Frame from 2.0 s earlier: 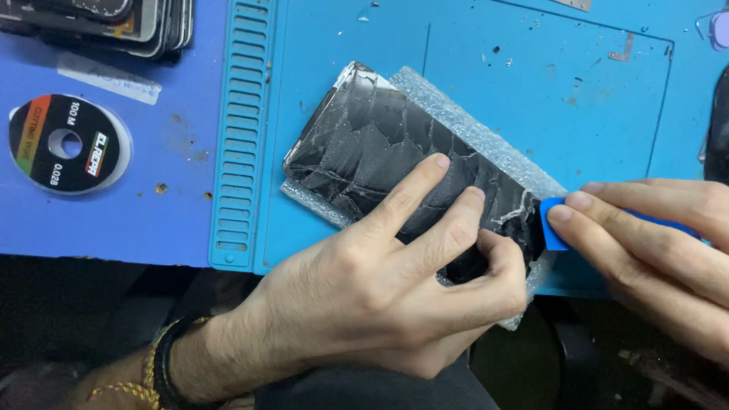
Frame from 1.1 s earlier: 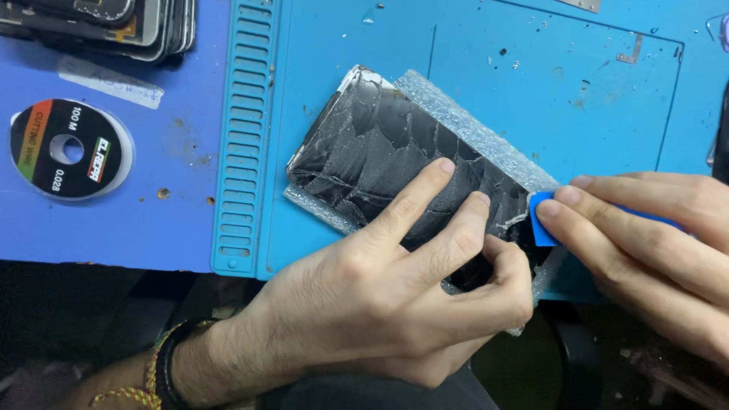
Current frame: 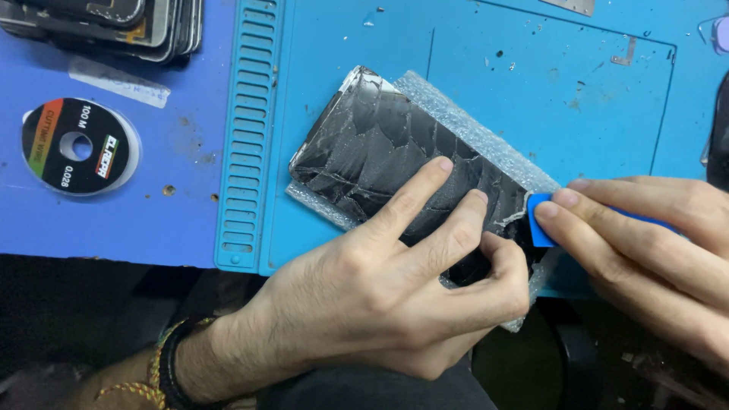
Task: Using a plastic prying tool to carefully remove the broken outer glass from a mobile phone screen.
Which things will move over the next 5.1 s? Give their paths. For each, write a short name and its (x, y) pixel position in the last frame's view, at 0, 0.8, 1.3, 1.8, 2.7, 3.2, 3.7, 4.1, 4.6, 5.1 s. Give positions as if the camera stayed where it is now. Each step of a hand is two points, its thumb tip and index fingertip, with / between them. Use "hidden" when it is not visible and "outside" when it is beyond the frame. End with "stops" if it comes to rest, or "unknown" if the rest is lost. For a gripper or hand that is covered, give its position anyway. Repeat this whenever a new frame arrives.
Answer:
blue plastic pry tool: (590, 219) (591, 220) (586, 219) (584, 216) (597, 225) (595, 225) (587, 220) (597, 225) (587, 217) (651, 222)
left hand: (503, 302)/(494, 258) (506, 305)/(492, 257) (500, 304)/(492, 257) (499, 308)/(489, 260) (504, 306)/(492, 260) (504, 305)/(493, 259) (503, 304)/(491, 259) (506, 309)/(493, 259) (510, 318)/(492, 262) (498, 299)/(501, 260)
right hand: (602, 272)/(546, 203) (599, 275)/(545, 201) (601, 270)/(543, 203) (596, 269)/(535, 205) (600, 274)/(547, 207) (598, 282)/(548, 205) (593, 289)/(537, 203) (592, 297)/(550, 207) (596, 275)/(535, 200) (652, 227)/(661, 212)

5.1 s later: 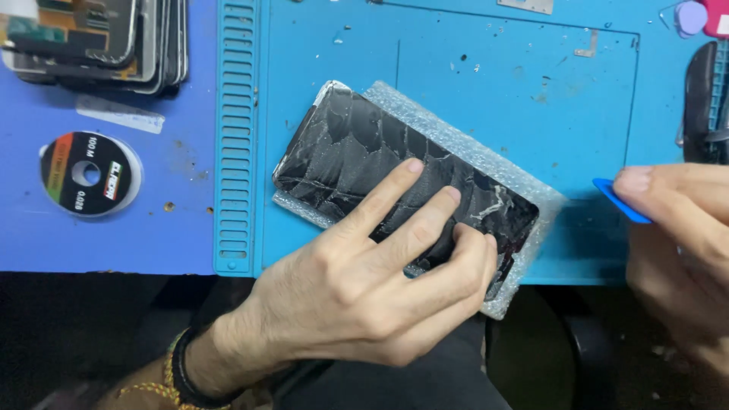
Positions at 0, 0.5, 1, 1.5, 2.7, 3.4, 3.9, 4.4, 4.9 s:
blue plastic pry tool: (629, 203) (646, 200) (623, 210) (616, 224) (594, 260) (592, 261) stops
cracked black phone screen: (403, 191) (417, 187) (432, 193) (422, 197) (421, 203) (419, 205) (427, 204) (420, 202) (420, 202)
bubble wrap sheet: (419, 198) (427, 195) (439, 203) (429, 208) (434, 211) (432, 213) (439, 212) (433, 209) (433, 209)
left hand: (469, 284)/(469, 247) (498, 282)/(487, 260) (480, 283)/(487, 236) (462, 326)/(497, 196) (465, 334)/(475, 189) (457, 324)/(481, 195) (459, 325)/(482, 193) (466, 331)/(487, 192) (466, 327)/(488, 193)
right hand: (634, 209)/(633, 191) (619, 178)/(616, 173) (614, 199)/(610, 186) (589, 220)/(587, 202) (594, 304)/(550, 253) (621, 290)/(556, 250) (615, 294)/(553, 258) (619, 308)/(551, 251) (616, 308)/(552, 250)

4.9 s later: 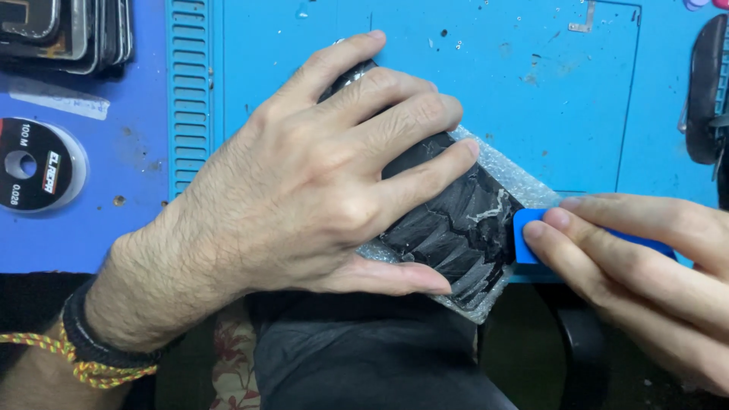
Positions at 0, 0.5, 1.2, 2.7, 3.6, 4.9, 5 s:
blue plastic pry tool: (579, 238) (573, 239) (559, 231) (562, 234) (573, 237) (563, 231) (574, 236)
cracked black phone screen: (402, 187) (400, 188) (399, 192) (396, 193) (391, 194) stops
left hand: (443, 297)/(459, 150) (439, 297)/(458, 152) (439, 299)/(456, 153) (437, 301)/(455, 153) (434, 298)/(448, 156) stops
right hand: (605, 284)/(534, 222) (595, 290)/(526, 225) (582, 285)/(511, 218) (583, 290)/(515, 221) (599, 297)/(524, 225) (584, 282)/(518, 219) (589, 293)/(525, 222)

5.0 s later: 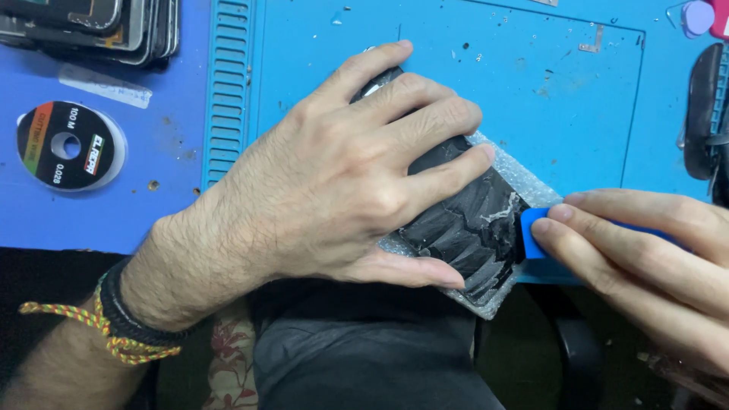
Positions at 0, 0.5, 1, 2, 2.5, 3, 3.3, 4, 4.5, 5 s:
blue plastic pry tool: (585, 233) (584, 231) (574, 232) (570, 233) (564, 235) (571, 239) (575, 242) (567, 238) stops
right hand: (598, 288)/(540, 218) (598, 280)/(537, 219) (592, 284)/(532, 221) (588, 280)/(526, 218) (580, 295)/(525, 221) (581, 294)/(527, 223) (589, 309)/(534, 229) (569, 285)/(524, 222) (567, 289)/(522, 227) (577, 292)/(535, 238)

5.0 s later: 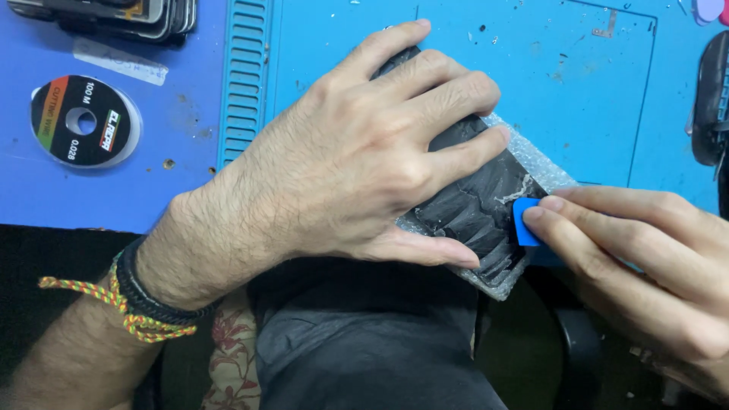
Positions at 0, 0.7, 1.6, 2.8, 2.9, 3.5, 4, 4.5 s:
blue plastic pry tool: (575, 223) (579, 242) (582, 239) (578, 238) (577, 238) (579, 233) (578, 224) (573, 223)
right hand: (588, 278)/(548, 222) (592, 278)/(543, 225) (587, 279)/(549, 221) (584, 269)/(544, 215) (592, 275)/(546, 216) (588, 271)/(546, 213) (576, 259)/(543, 202) (583, 250)/(539, 201)

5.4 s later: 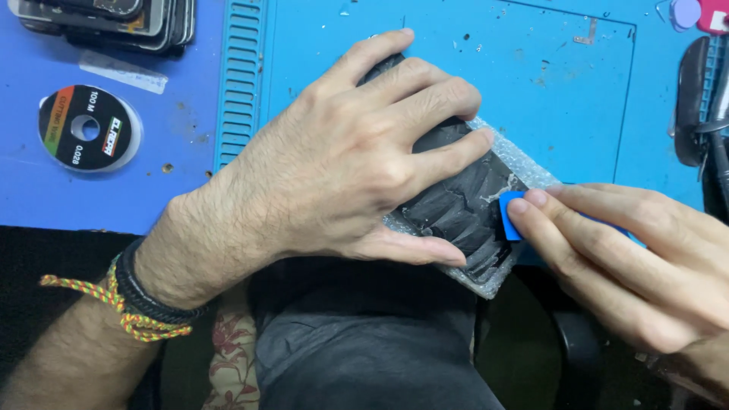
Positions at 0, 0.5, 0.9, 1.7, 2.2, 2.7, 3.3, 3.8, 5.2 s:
right hand: (562, 251)/(518, 196) (571, 253)/(527, 201) (571, 259)/(520, 202) (577, 258)/(524, 205) (571, 259)/(520, 208) (557, 259)/(509, 198) stops

